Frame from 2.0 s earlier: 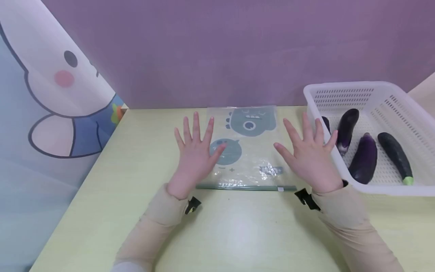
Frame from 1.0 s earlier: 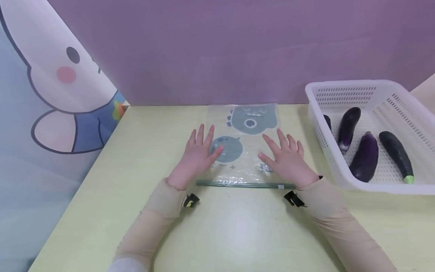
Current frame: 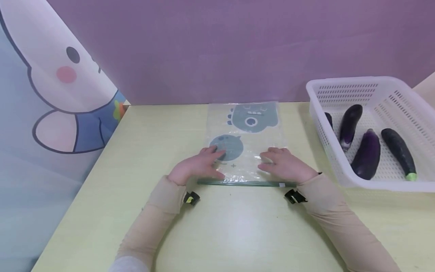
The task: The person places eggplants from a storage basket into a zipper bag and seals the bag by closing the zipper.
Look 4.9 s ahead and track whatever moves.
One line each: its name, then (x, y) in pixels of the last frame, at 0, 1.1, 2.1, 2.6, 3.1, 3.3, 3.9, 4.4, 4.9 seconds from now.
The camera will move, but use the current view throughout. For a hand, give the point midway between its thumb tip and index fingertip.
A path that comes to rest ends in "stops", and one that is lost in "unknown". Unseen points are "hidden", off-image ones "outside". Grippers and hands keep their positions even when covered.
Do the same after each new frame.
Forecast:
left hand: (223, 164) (225, 173) stops
right hand: (258, 161) (255, 178) (254, 174) (257, 174) (257, 171) (257, 165) (263, 159) (263, 153) (263, 149)

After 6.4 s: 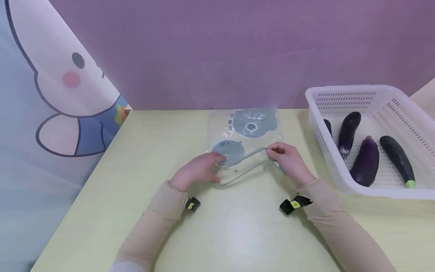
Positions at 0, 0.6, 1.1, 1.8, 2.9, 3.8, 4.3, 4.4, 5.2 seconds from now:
left hand: (222, 170) (223, 157) (219, 148) (214, 145) (216, 148) (220, 150) stops
right hand: (266, 150) (266, 152) (264, 151) (267, 162) (274, 166) (267, 166) (263, 161) (265, 156) (268, 148)

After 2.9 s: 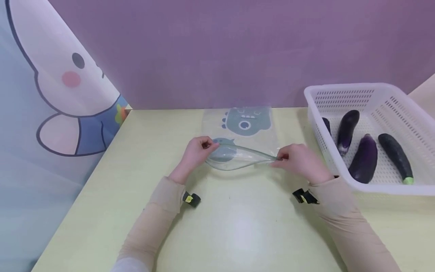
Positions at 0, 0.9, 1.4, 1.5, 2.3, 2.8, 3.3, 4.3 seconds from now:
right hand: (274, 164) (266, 164) (263, 160) (264, 154) (268, 146) (272, 144) (291, 132) (337, 114)

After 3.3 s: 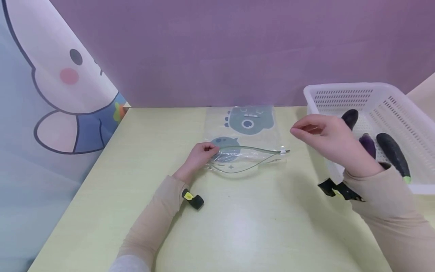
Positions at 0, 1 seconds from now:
right hand: (291, 131) (336, 113)

